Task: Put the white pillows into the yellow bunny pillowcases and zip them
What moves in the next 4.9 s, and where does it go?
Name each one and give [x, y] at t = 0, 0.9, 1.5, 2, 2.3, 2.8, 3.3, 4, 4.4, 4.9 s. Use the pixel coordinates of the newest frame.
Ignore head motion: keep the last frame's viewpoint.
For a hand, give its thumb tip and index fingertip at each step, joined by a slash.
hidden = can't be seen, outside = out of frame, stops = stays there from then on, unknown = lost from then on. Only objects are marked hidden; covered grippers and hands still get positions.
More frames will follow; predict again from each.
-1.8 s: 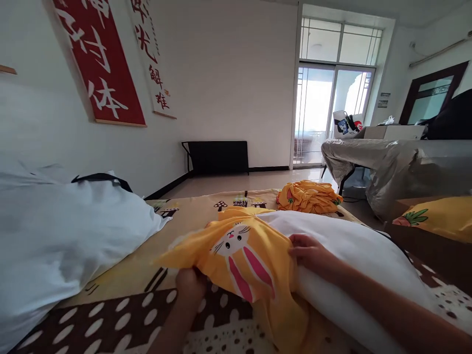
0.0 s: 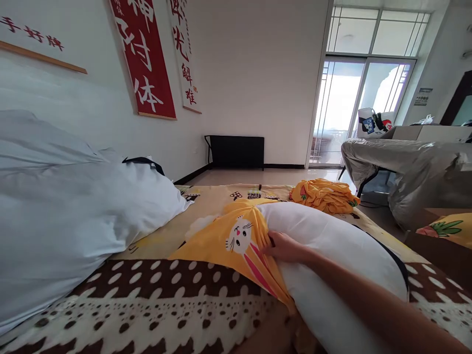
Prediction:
yellow bunny pillowcase: [242, 246] [237, 234] [234, 240] [241, 237] [240, 237] [238, 234] [240, 234] [238, 232] [238, 227] [234, 225]
right hand: [264, 250]/[263, 247] [268, 266]/[257, 254] [254, 218]/[255, 216] [267, 214]/[272, 216] [266, 212]/[267, 213] [217, 213]/[215, 218] [225, 208]/[225, 211] [208, 215]/[219, 215] [216, 234]/[216, 234] [225, 252]/[224, 250]

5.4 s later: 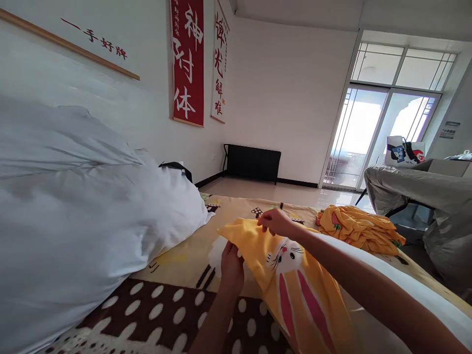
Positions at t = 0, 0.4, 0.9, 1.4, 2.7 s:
left hand: [244, 240]/[243, 233] [248, 242]/[247, 233] [240, 247]/[234, 243] [245, 239]/[244, 242] [228, 245]/[230, 241]
right hand: [259, 223]/[259, 232] [250, 240]/[252, 244] [250, 232]/[251, 237] [250, 245]/[245, 247] [264, 225]/[260, 227]

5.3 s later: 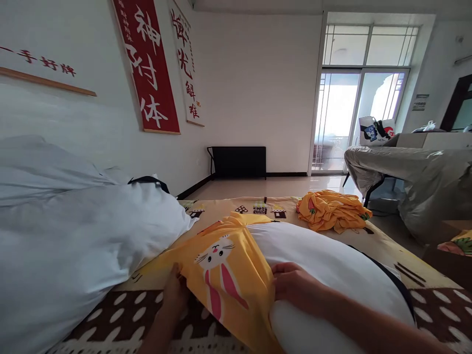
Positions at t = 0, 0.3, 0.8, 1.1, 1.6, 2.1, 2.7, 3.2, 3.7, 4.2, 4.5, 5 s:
yellow bunny pillowcase: [229, 270] [228, 272] [239, 276] [231, 272] [227, 269] [242, 277] [241, 276] [238, 266] [264, 208] [280, 247] [284, 248] [291, 247]
white pillow with dark stripe: [332, 275] [332, 275] [332, 275] [337, 286] [334, 278] [326, 246] [339, 280] [329, 270] [387, 227] [410, 258] [425, 269] [432, 276]
left hand: [198, 263]/[198, 262] [259, 315]/[257, 307] [275, 309]/[266, 324] [270, 280]/[267, 289] [267, 286]/[270, 272] [309, 320]/[300, 320] [308, 278]/[302, 286] [310, 263]/[301, 272] [385, 317]/[363, 288] [277, 196]/[266, 198] [282, 207]/[276, 208] [307, 194]/[305, 198]
right hand: [271, 288]/[266, 282] [256, 264]/[257, 261] [279, 241]/[276, 236] [304, 315]/[292, 294] [324, 296]/[301, 291] [298, 233]/[282, 237] [317, 343]/[303, 338] [298, 228]/[304, 228] [375, 169]/[379, 170] [380, 223]/[368, 214] [332, 192]/[323, 194] [298, 205]/[307, 206]

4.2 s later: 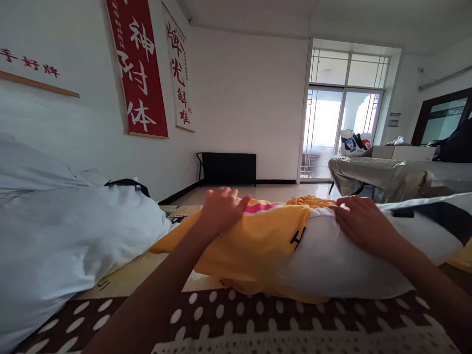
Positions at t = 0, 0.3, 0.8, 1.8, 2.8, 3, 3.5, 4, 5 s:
yellow bunny pillowcase: [247, 244] [253, 246] [258, 244] [253, 242] [250, 258] [260, 256] [257, 246] [259, 247] [245, 257]
white pillow with dark stripe: [358, 251] [362, 257] [360, 263] stops
left hand: [247, 196]/[240, 200] [253, 208]/[248, 208] [273, 195]/[273, 199] [233, 185]/[233, 195] [254, 197]/[250, 211] [264, 201]/[262, 212] [242, 204]/[237, 197] [249, 196]/[248, 202] [188, 227]/[185, 233]
right hand: [333, 220]/[326, 214] [297, 194]/[293, 197] [270, 207]/[278, 207] [276, 198]/[274, 195] [251, 230]/[244, 229] [263, 217]/[263, 218] [283, 212]/[293, 217] [299, 206]/[289, 195] [234, 224]/[240, 226]

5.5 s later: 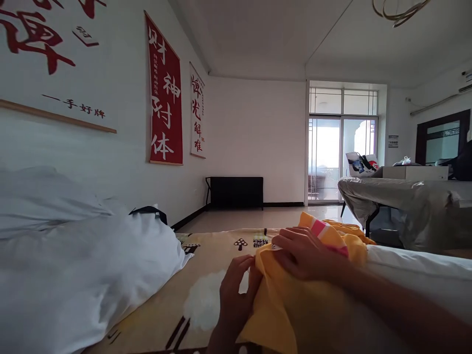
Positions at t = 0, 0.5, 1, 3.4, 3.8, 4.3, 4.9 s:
yellow bunny pillowcase: [302, 290] [301, 300] [317, 296] [297, 284] [299, 287] [301, 294] [298, 294]
left hand: [256, 269]/[259, 261] [244, 267]/[244, 277] [244, 285]/[244, 295] [257, 272]/[254, 270] [260, 270]/[257, 263] [256, 282]/[254, 288] [241, 274]/[244, 287]
right hand: [278, 253]/[280, 254] [277, 260]/[271, 257] [266, 312]/[264, 329] [293, 223]/[301, 232] [289, 230]/[288, 223] [270, 250]/[284, 263] [271, 261]/[285, 270]

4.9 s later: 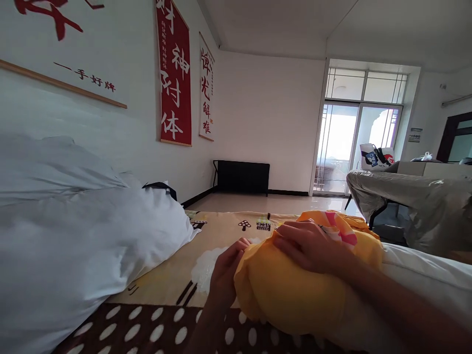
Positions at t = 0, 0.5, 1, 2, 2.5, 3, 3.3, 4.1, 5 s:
yellow bunny pillowcase: [302, 275] [311, 273] [311, 277] [293, 270] [281, 238] [277, 241] [285, 236] [242, 258] [243, 271]
white pillow with dark stripe: [417, 295] [417, 295] [417, 295] [417, 295] outside outside outside outside [394, 303]
left hand: [247, 251]/[249, 263] [253, 251]/[250, 252] [262, 252]/[254, 250] unknown
right hand: [278, 242]/[290, 251] [278, 252]/[277, 256] [275, 246]/[277, 253] [324, 243]/[346, 241] [348, 202]/[350, 205] [339, 259]/[320, 224] [334, 203]/[329, 192] [355, 204]/[345, 201] [312, 227]/[302, 221]

